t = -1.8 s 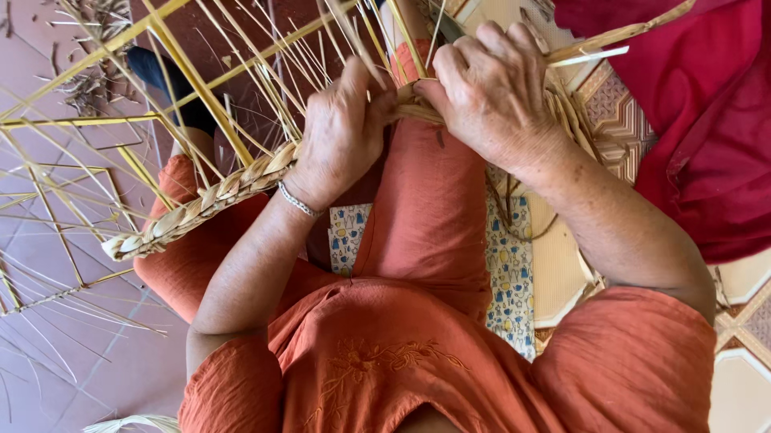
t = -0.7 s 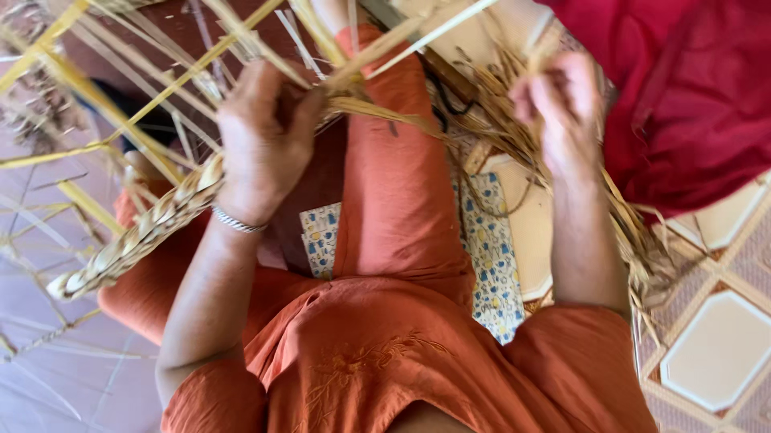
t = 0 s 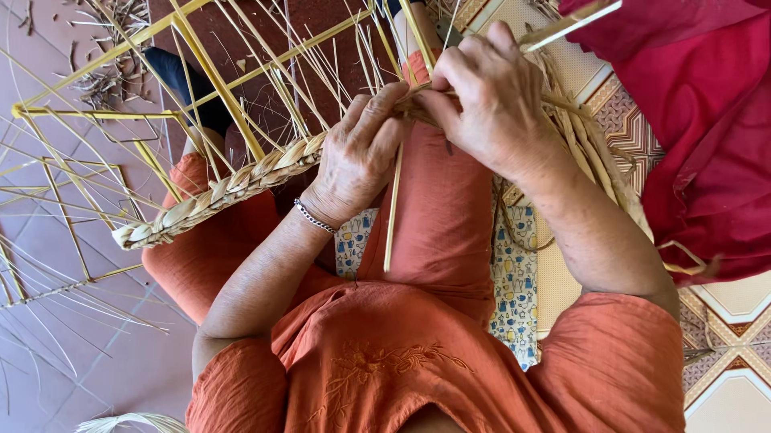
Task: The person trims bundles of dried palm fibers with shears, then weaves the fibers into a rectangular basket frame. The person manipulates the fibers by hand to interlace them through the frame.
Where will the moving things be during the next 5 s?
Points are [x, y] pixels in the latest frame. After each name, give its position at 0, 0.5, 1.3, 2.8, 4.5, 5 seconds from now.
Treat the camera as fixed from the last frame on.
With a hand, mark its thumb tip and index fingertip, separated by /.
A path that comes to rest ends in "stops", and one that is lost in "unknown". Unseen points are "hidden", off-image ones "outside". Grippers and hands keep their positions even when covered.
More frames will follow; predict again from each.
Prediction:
rectangular basket frame with woven base: [253, 120] [249, 127] [253, 112] [247, 121] [225, 144] [161, 170]
long dried palm fiber strand: [578, 132] [570, 135] [576, 115] [525, 153] hidden hidden
left hand: [400, 120]/[393, 126] [399, 82]/[392, 34] [415, 64]/[389, 37] [454, 79]/[426, 91] unknown
right hand: [425, 95]/[449, 86] [451, 131]/[473, 102] [443, 60]/[443, 54] [533, 95]/[532, 79] [310, 59]/[325, 75] [238, 90]/[244, 102]

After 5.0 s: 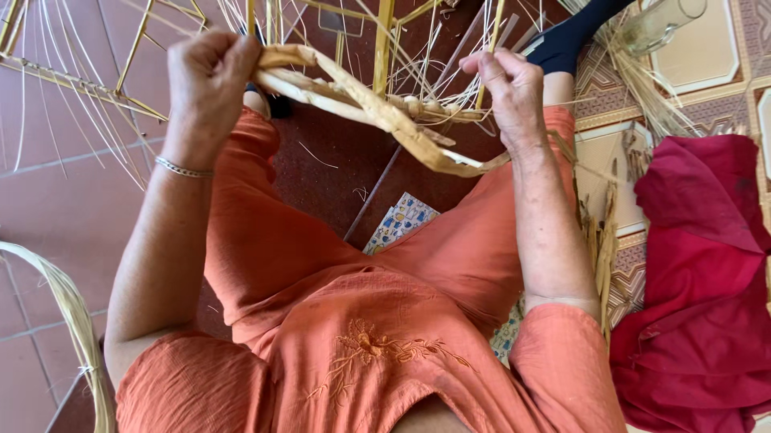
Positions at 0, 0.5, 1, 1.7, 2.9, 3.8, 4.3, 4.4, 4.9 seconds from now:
rectangular basket frame with woven base: [379, 66] [367, 84] [347, 75] [340, 73] [351, 78] [349, 78] [356, 75] stops
left hand: [254, 38]/[262, 57] [260, 92]/[245, 80] [269, 108]/[272, 93] [269, 146]/[273, 116] [273, 120]/[279, 117] [292, 141]/[269, 90] [304, 135]/[296, 112] [304, 132]/[301, 111] [305, 138]/[301, 124]
right hand: [482, 58]/[467, 68] [461, 66]/[465, 72] [372, 178]/[376, 174] [338, 209]/[345, 209] [325, 142]/[327, 130] [334, 164]/[329, 166] [337, 136]/[313, 150] [365, 102]/[320, 143] [336, 132]/[334, 140]

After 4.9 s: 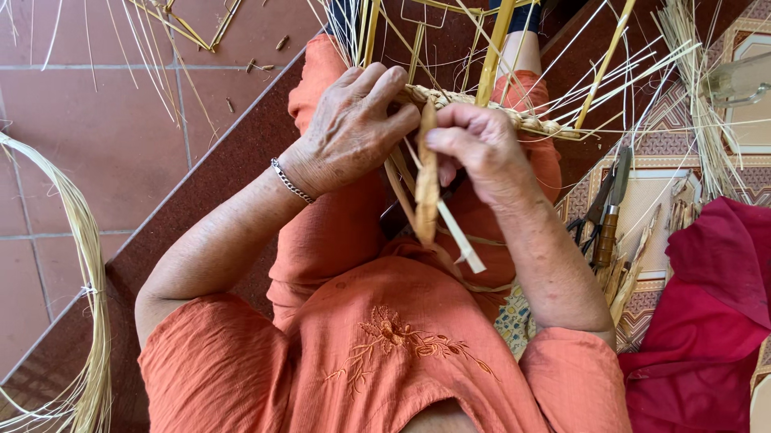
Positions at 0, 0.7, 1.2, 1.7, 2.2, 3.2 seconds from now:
left hand: [401, 128]/[403, 114] [402, 102]/[391, 96] [394, 88]/[396, 69] [401, 104]/[399, 89] [409, 87]/[393, 84] [416, 87]/[423, 75]
right hand: [437, 130]/[430, 137] [510, 139]/[505, 121] [510, 150]/[503, 135] [436, 113]/[449, 115] [399, 135]/[408, 141] [463, 71]/[456, 98]

